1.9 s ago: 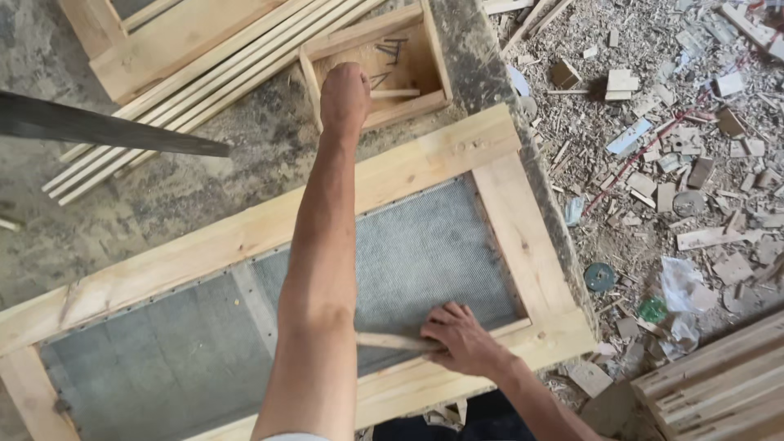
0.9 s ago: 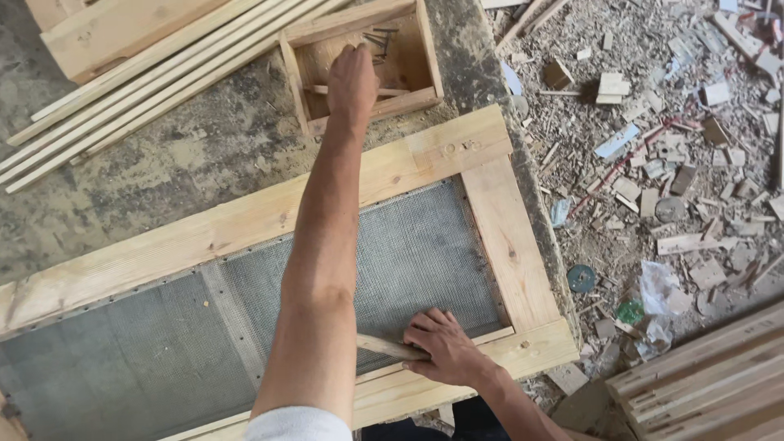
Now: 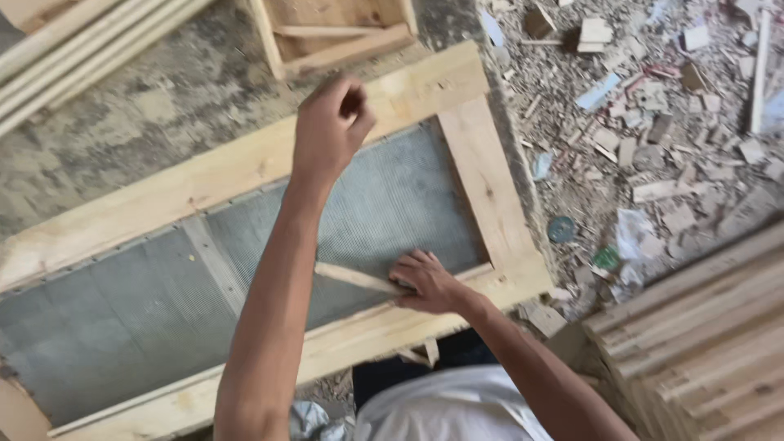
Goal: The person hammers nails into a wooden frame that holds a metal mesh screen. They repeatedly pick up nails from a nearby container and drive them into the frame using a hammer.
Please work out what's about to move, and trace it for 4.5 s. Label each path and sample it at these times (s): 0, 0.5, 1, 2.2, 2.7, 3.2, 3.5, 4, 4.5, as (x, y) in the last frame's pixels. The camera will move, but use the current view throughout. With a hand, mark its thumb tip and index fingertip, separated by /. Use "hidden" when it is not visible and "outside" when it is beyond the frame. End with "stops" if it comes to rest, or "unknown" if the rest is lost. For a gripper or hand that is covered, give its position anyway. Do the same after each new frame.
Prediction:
wooden-handled hammer: (374, 283) (478, 226) (526, 233) (554, 302) (524, 273) (508, 238) (509, 201) (505, 195) (476, 200)
wooden frame with mesh screen: (235, 269) (235, 269) (235, 269) (238, 259) (211, 240) (197, 245) (204, 239) stops
small metal nail: (356, 98) (406, 274) (436, 280) (243, 395) (213, 384) (320, 296) (404, 229) (403, 225) (418, 219)
left hand: (364, 108)/(360, 107) (410, 274)/(411, 270) (437, 284)/(439, 279) (239, 394)/(238, 396) (207, 379)/(209, 392) (322, 296)/(323, 294) (399, 234)/(402, 227) (405, 234)/(406, 227) (424, 223)/(422, 216)
right hand: (394, 305)/(396, 284) (482, 282)/(497, 265) (517, 277)/(534, 270) (529, 297)/(527, 306) (492, 293)/(514, 282) (497, 280)/(512, 271) (503, 239)/(512, 220) (502, 242)/(511, 225) (481, 242)/(486, 225)

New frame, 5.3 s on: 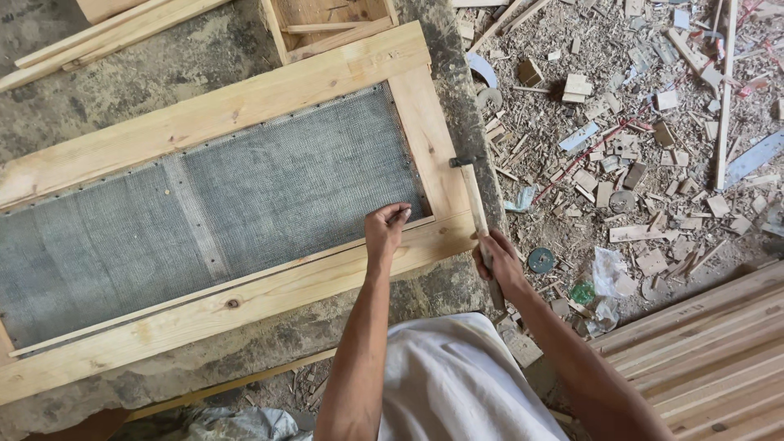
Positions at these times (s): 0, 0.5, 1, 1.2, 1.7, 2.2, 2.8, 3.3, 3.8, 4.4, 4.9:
wooden-handled hammer: (478, 218) (509, 244) (501, 251) (500, 252) (472, 231) (469, 224) (456, 213) (452, 205) (445, 199) (449, 208) (439, 177)
right hand: (486, 234)/(475, 239) (511, 261)/(504, 266) (507, 269)/(501, 273) (507, 273)/(503, 275) (489, 257)/(480, 235) (486, 245)/(472, 218) (473, 226)/(461, 205) (469, 213)/(456, 197) (464, 208)/(447, 190) (466, 215)/(452, 198) (461, 188)/(445, 169)

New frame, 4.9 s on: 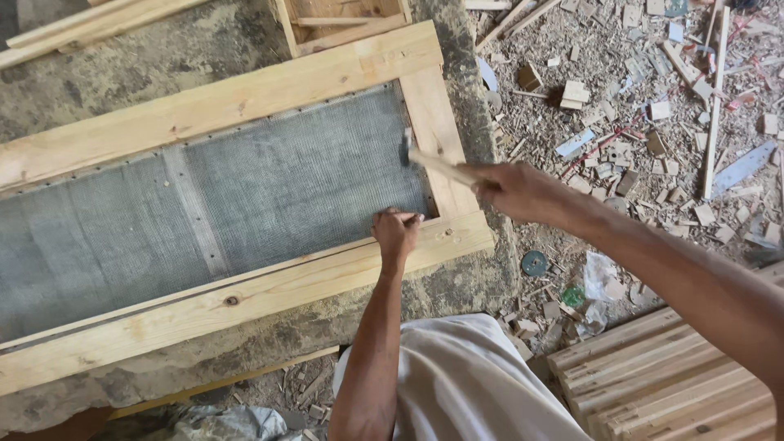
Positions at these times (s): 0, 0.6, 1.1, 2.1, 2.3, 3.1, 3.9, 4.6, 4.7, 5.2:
wooden-handled hammer: (459, 176) (469, 206) (460, 194) (484, 226) (474, 221) (467, 219) (461, 198) (459, 193) (457, 193) (470, 227)
left hand: (417, 218)/(414, 217) (421, 220)/(417, 218) (419, 220)/(416, 218) (419, 274)/(407, 226) stops
right hand: (482, 188)/(464, 168) (484, 213)/(472, 199) (481, 206)/(468, 187) (501, 238)/(488, 215) (494, 236)/(478, 211) (485, 234)/(471, 212) (483, 216)/(468, 190) (485, 213)/(463, 185) (483, 216)/(462, 186) (482, 238)/(465, 218)

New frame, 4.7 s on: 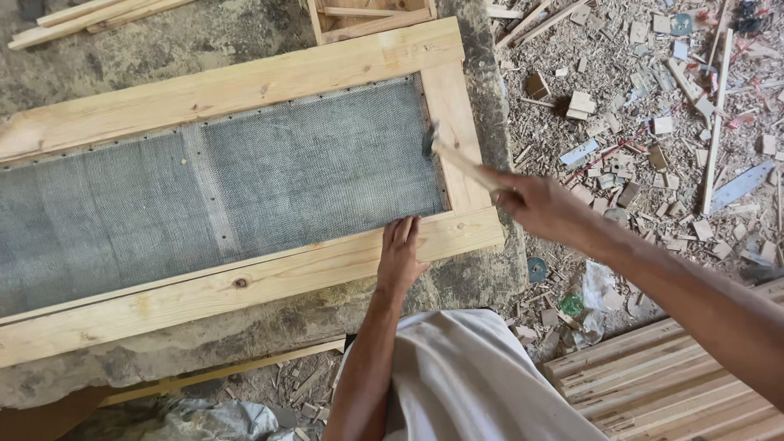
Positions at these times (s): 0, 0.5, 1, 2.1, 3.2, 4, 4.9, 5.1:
wooden-handled hammer: (480, 176) (490, 213) (495, 208) (487, 164) (496, 224) (491, 220) (482, 177) (493, 219)
right hand: (506, 199)/(485, 171) (502, 224)/(484, 205) (506, 215)/(487, 197) (510, 191)/(493, 156) (498, 228)/(488, 212) (497, 230)/(478, 206) (498, 200)/(483, 172) (499, 221)/(491, 205)

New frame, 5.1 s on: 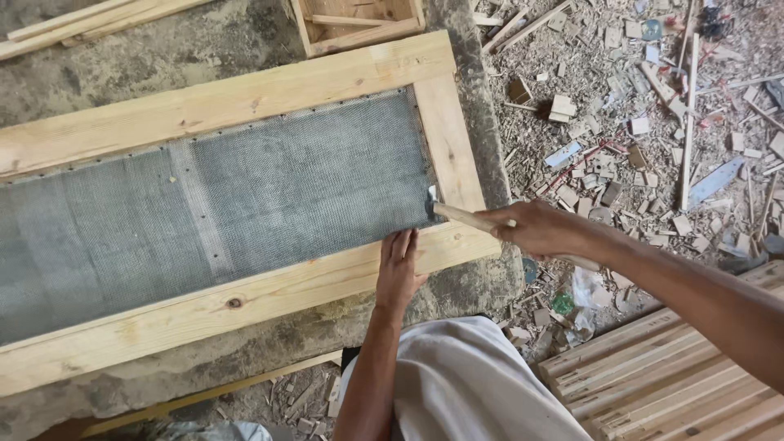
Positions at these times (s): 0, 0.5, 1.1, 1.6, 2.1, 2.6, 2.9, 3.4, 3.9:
wooden-handled hammer: (490, 227) (489, 211) (481, 165) (491, 165) (497, 173) (519, 249) (508, 256) (484, 295) (454, 354)
left hand: (426, 274)/(417, 231) (424, 274)/(415, 232) (426, 275)/(416, 232) (425, 273)/(416, 234) (427, 272)/(417, 231) (360, 302)/(343, 255) (350, 297)/(340, 256) (349, 301)/(333, 256) (351, 297)/(334, 250)
right hand: (497, 229)/(487, 213) (493, 213)/(480, 199) (485, 163)/(471, 151) (495, 163)/(484, 153) (505, 184)/(489, 159) (515, 272)/(518, 261) (507, 274)/(516, 257) (470, 311)/(477, 315) (440, 371)/(445, 373)

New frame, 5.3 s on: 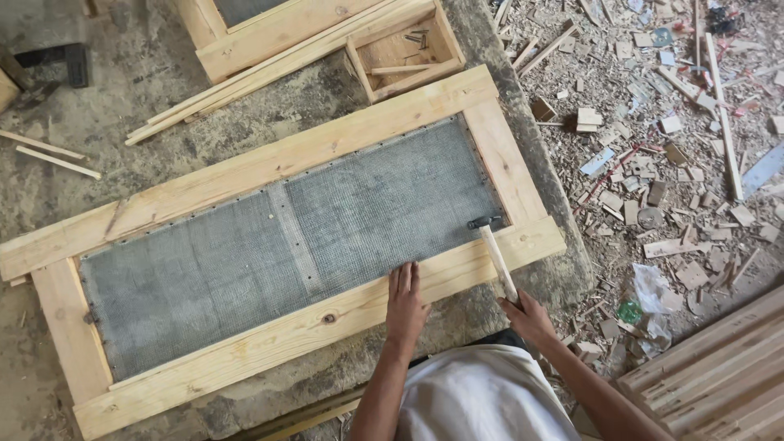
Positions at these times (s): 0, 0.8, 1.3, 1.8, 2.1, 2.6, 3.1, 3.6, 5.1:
wooden-handled hammer: (505, 277) (557, 231) (500, 197) (507, 178) (507, 185) (514, 185) (515, 178) (520, 258) (533, 293)
small metal nail: hidden hidden hidden hidden hidden hidden (401, 190) (425, 248) (435, 245)
left hand: (429, 307)/(415, 265) (387, 326)/(358, 291) (379, 298)/(363, 287) (388, 97)/(388, 96) (384, 71)/(386, 69) (382, 75)/(383, 71) (405, 186)/(403, 193) (427, 252)/(428, 249) (435, 247)/(433, 240)
right hand: (506, 300)/(507, 306) (534, 263)/(540, 269) (501, 232)/(511, 243) (508, 216)/(515, 226) (508, 220)/(511, 226) (513, 220)/(512, 229) (511, 218)/(514, 234) (524, 292)/(534, 314) (543, 327)/(560, 336)

